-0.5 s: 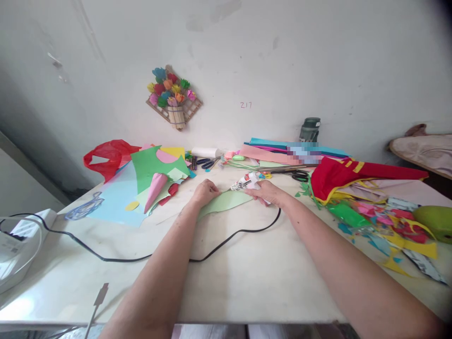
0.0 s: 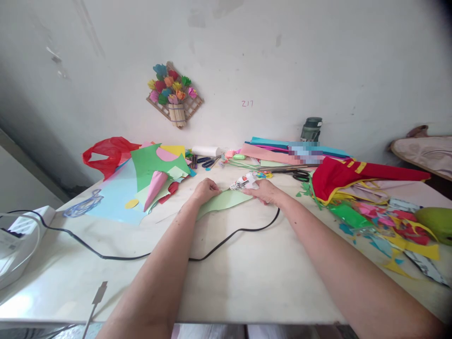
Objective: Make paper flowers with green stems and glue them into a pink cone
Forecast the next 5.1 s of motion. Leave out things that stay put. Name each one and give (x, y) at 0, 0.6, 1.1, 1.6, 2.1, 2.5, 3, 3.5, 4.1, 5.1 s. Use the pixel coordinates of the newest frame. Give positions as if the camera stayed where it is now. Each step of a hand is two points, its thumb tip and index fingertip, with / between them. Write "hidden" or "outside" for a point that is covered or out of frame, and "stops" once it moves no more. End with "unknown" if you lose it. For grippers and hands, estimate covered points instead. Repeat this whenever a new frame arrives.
white hot glue gun: (248, 181) (248, 181) (251, 180) (257, 177) (260, 176) (261, 173) (245, 180) (243, 182) (240, 181) (240, 181)
right hand: (242, 191)/(247, 192) (243, 191)/(249, 192) (246, 191)/(254, 193) (249, 189)/(258, 192) (252, 186)/(262, 191) (257, 182)/(267, 187) (241, 190)/(249, 193) (239, 191)/(246, 193) (236, 191)/(242, 192) (236, 192)/(242, 192)

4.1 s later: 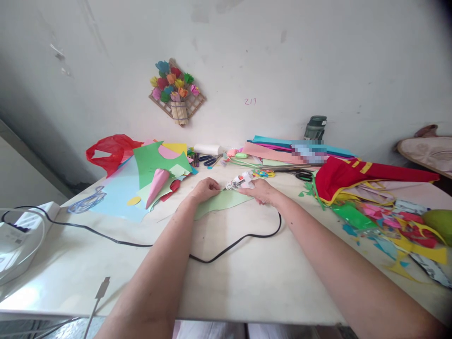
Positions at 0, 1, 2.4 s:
white hot glue gun: (242, 180) (241, 179) (258, 171)
right hand: (238, 190)/(244, 191) (237, 191)/(244, 191) (252, 175)/(257, 183)

